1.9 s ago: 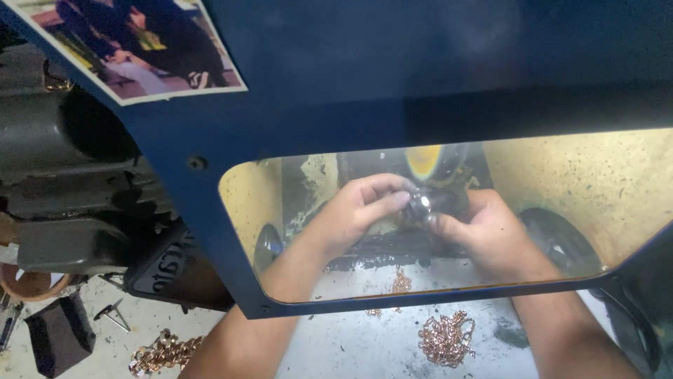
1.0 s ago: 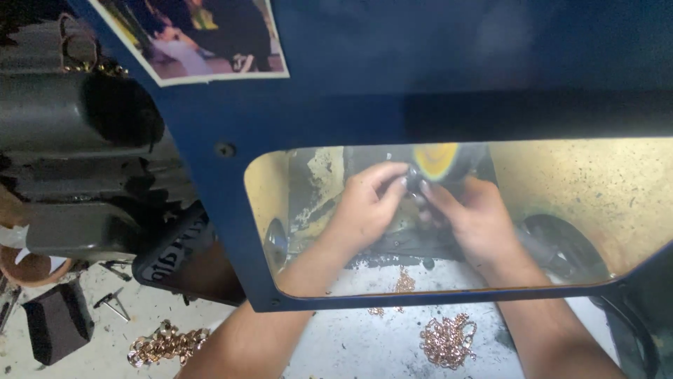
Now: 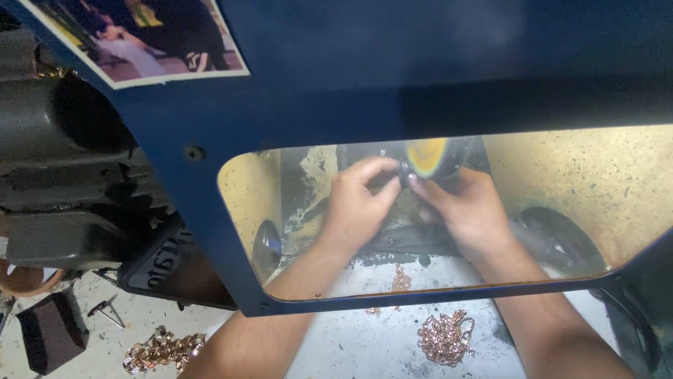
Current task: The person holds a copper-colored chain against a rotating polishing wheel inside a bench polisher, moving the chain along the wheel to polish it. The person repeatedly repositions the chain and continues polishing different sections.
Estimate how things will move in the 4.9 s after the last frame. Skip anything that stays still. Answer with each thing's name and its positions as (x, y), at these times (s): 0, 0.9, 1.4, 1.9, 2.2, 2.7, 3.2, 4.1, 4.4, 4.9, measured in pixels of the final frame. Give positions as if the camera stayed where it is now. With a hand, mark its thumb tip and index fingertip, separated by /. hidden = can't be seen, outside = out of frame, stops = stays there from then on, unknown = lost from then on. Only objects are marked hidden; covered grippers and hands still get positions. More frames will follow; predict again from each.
black cylindrical chain holder: (427, 179) (443, 192) (431, 183) (442, 189) (464, 181) (557, 260) (501, 307) (467, 234) stops
thin copper-colored chain: (408, 174) (429, 191) (411, 180) (413, 187) (389, 183) (502, 248) (511, 249) stops
thin copper-colored chain: (400, 280) (400, 280) (400, 280) (400, 280) (400, 280) (400, 280) (400, 280) (440, 276) (434, 274) (430, 267)
left hand: (401, 179)/(406, 163) (412, 186)/(421, 170) (398, 178)/(409, 164) (402, 179)/(409, 169) (389, 188)/(391, 176) (452, 276)/(471, 266) (384, 211)/(418, 201) (429, 292)/(436, 263) (422, 279)/(430, 269) (423, 264)/(426, 252)
right hand: (409, 178)/(413, 191) (427, 211)/(424, 218) (408, 186)/(415, 204) (431, 203)/(421, 200) (448, 186)/(435, 172) (523, 260)/(530, 226) (475, 308)/(491, 307) (452, 277)/(443, 225) (444, 276)/(438, 223) (440, 283)/(438, 239)

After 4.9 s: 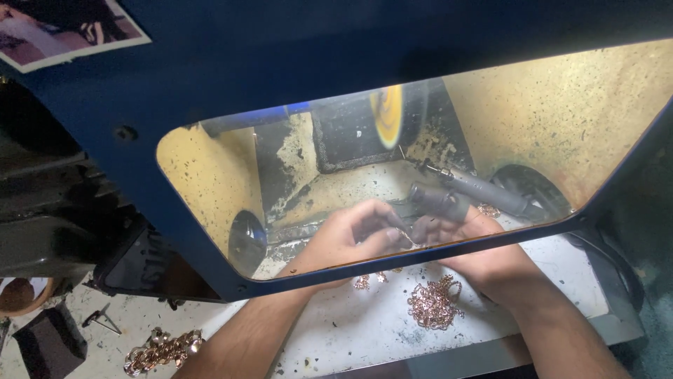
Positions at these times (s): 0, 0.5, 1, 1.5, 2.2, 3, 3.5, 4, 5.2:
black cylindrical chain holder: (439, 202) (434, 208) (416, 186) (410, 159) (405, 172) (405, 153) (409, 171) (411, 154) (405, 179)
thin copper-colored chain: (409, 238) (408, 229) (397, 187) (393, 157) (386, 167) (384, 152) (393, 171) (389, 158) (393, 179)
left hand: (400, 235)/(403, 224) (396, 225)/(406, 217) (377, 169)/(388, 159) (383, 149)/(391, 140) (377, 165)/(381, 150) (376, 156)/(382, 144) (385, 164)/(396, 161) (385, 158)/(395, 147) (383, 172)/(389, 161)
right hand: (420, 252)/(415, 210) (415, 239)/(411, 207) (401, 205)/(392, 197) (396, 166)/(401, 179) (397, 180)/(393, 198) (386, 157)/(391, 170) (400, 185)/(399, 197) (399, 164)/(396, 186) (389, 194)/(386, 198)

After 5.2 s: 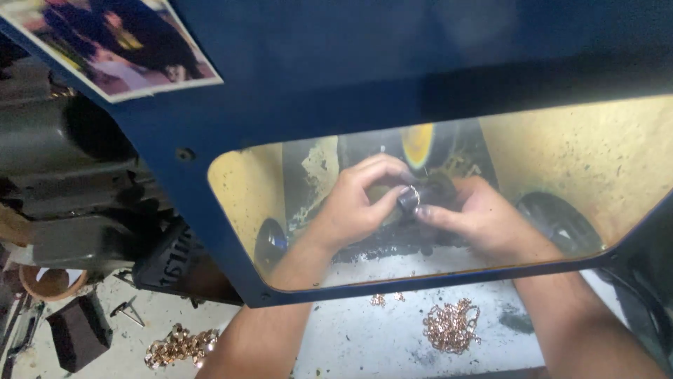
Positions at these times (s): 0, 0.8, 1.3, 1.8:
black cylindrical chain holder: (427, 196) (435, 172) (435, 175) (427, 182)
thin copper-colored chain: (415, 196) (422, 172) (419, 174) (410, 181)
small copper-colored jewelry piece with charms: (383, 299) (404, 291) (416, 292) hidden
left hand: (406, 188)/(413, 177) (396, 288)/(410, 280) (410, 280)/(397, 302) (373, 292)/(373, 295)
right hand: (410, 210)/(406, 213) (423, 184)/(421, 184) (421, 189)/(418, 186) (415, 196)/(413, 192)

